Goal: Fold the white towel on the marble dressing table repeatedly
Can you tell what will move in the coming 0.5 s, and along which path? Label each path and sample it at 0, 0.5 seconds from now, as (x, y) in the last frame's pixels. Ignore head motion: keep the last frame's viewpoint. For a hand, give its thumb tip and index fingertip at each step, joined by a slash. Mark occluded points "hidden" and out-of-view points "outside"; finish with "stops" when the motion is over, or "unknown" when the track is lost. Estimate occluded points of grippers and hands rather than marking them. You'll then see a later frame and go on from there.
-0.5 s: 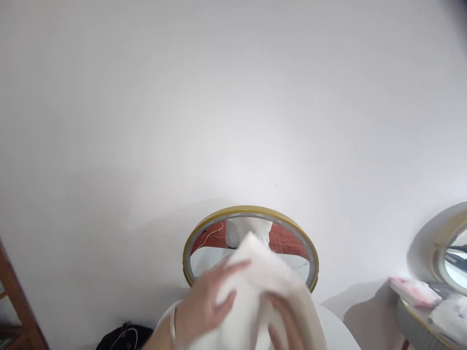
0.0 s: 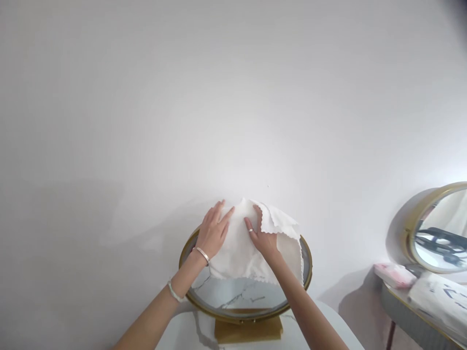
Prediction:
white towel: (252, 243) (271, 250)
left hand: (229, 223)/(234, 209) (267, 222)/(274, 214)
right hand: (248, 219)/(254, 206) (285, 234)/(294, 225)

